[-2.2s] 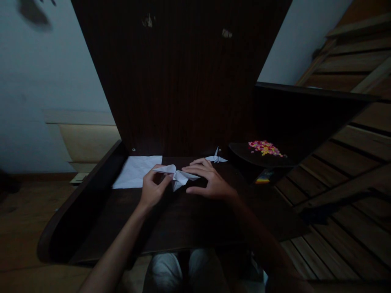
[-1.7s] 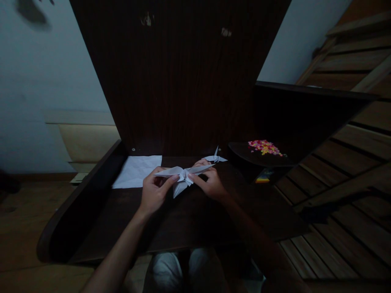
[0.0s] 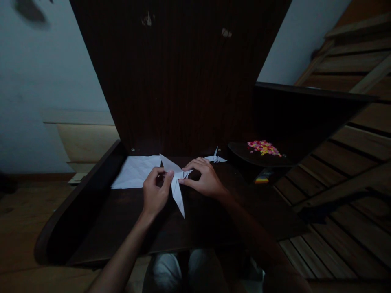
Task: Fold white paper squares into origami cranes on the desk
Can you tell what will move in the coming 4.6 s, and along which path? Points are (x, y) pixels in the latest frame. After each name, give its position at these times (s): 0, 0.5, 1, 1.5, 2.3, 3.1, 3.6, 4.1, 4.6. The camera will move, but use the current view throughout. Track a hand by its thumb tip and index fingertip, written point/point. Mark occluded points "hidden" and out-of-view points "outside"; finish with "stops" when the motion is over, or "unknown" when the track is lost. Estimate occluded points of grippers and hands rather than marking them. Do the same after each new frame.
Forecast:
white origami crane paper: (176, 179) (178, 177) (173, 174) (180, 174) (181, 175) (183, 168) stops
left hand: (172, 173)/(170, 175) (175, 174)/(172, 176) (171, 170)/(167, 173) (177, 174)/(176, 175) (178, 174)/(177, 174) (179, 175)/(176, 168) (178, 179)/(182, 178) (181, 179)/(175, 175) (179, 176)/(174, 172)
right hand: (181, 180)/(183, 174) (187, 176)/(184, 173) (178, 183)/(180, 181) (181, 174)/(184, 177) (184, 173)/(186, 178) (185, 167)/(191, 166) (187, 166)/(190, 169) (186, 173)/(185, 174) (187, 174)/(187, 176)

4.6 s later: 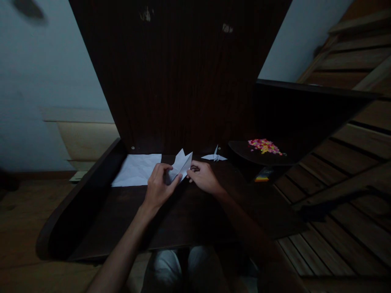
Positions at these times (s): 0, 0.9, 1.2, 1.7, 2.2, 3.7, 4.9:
white origami crane paper: (180, 168) (179, 168) (179, 168) (178, 175) (176, 173) (170, 182) (173, 167)
left hand: (178, 175)/(173, 170) (175, 179)/(175, 163) (171, 178)/(173, 163) (168, 175)/(172, 164) (168, 172)/(172, 165) (169, 183)/(170, 180) (155, 162)/(162, 164)
right hand: (187, 172)/(187, 174) (184, 170)/(181, 168) (184, 170)/(180, 167) (187, 168)/(182, 161) (179, 173)/(182, 165) (195, 152)/(194, 154) (185, 170)/(182, 163)

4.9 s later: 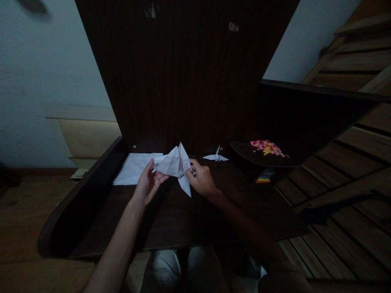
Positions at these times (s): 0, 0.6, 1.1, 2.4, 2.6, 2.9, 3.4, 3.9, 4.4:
white origami crane paper: (175, 166) (175, 165) (178, 167) (169, 161) (166, 158) (154, 157) (150, 158) (142, 161) (135, 161)
left hand: (157, 160)/(164, 162) (178, 172)/(174, 169) (170, 169)/(164, 166) (169, 167)/(162, 161) (161, 168)/(157, 161) (156, 165)/(154, 162) (141, 169)/(142, 173) (127, 170)/(128, 169) (120, 166)/(119, 166)
right hand: (187, 169)/(184, 163) (186, 166)/(183, 167) (187, 165)/(189, 165) (182, 168)/(179, 162) (183, 164)/(180, 160) (173, 170)/(169, 165) (174, 162)/(176, 160) (168, 163)/(168, 163) (164, 162)/(168, 163)

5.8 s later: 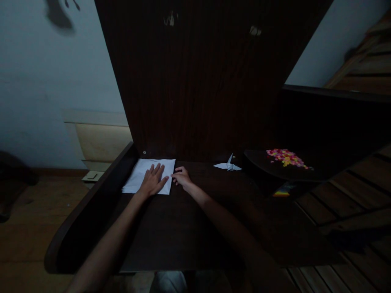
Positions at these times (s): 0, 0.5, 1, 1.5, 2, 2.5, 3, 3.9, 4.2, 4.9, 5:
white origami crane paper: (229, 165) (229, 165) (229, 164) (217, 167) (202, 179) (199, 181) (196, 182) (194, 187) (193, 183) (199, 183) (198, 183)
left hand: (167, 177)/(163, 167) (166, 179)/(159, 167) (167, 180)/(159, 166) (181, 176)/(179, 169) (205, 187)/(194, 172) (199, 185)/(192, 174) (193, 187)/(188, 175) (191, 180)/(187, 175) (185, 177)/(180, 172) (187, 181)/(186, 181) (186, 180)/(186, 180)
right hand: (170, 176)/(176, 170) (170, 179)/(169, 178) (222, 168)/(222, 162) (223, 171)/(218, 169) (210, 186)/(206, 181) (212, 182)/(208, 174) (211, 183)/(206, 180) (202, 191)/(196, 189) (203, 189)/(197, 188) (208, 179)/(205, 181) (208, 178)/(205, 179)

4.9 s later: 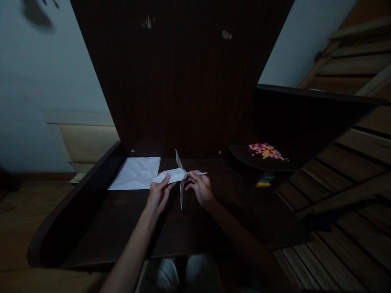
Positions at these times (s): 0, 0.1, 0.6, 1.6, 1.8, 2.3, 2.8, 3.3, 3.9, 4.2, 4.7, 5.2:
white origami crane paper: (180, 175) (180, 175) (180, 173) (172, 180) (173, 179) (169, 171) (172, 176) (172, 182) (173, 184) (174, 179) (176, 174) (175, 172)
left hand: (171, 174)/(171, 175) (170, 174)/(171, 174) (161, 172)/(157, 169) (166, 175)/(168, 176) (165, 172)/(163, 177) (160, 167)/(156, 179) (161, 169)/(158, 179) (163, 171)/(163, 176) (165, 172)/(165, 177) (163, 169)/(163, 174) (176, 180)/(172, 176) (171, 179)/(167, 171)
right hand: (190, 172)/(189, 174) (191, 171)/(189, 172) (187, 171)/(189, 169) (183, 172)/(184, 169) (184, 171)/(185, 169) (176, 178)/(183, 165) (181, 176)/(185, 171) (181, 181)/(182, 167) (178, 178)/(176, 173) (182, 172)/(180, 175) (185, 174)/(181, 173) (182, 178)/(177, 176)

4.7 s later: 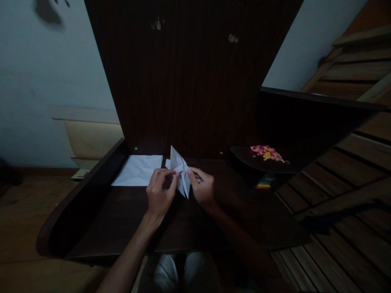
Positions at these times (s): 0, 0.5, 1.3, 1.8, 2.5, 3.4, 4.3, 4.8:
white origami crane paper: (180, 172) (179, 170) (179, 171) (178, 171) (176, 173) (166, 171) (176, 174) (174, 172)
left hand: (180, 177)/(177, 174) (175, 176)/(171, 169) (171, 171)/(169, 164) (169, 172)/(170, 170) (167, 174)/(168, 171) (154, 171)/(153, 176) (174, 181)/(173, 180) (171, 177)/(169, 175)
right hand: (188, 172)/(184, 171) (186, 175)/(181, 174) (186, 171)/(186, 169) (188, 170)/(186, 172) (188, 171)/(185, 175) (182, 180)/(182, 174) (181, 177)/(181, 178) (181, 179)/(177, 180)

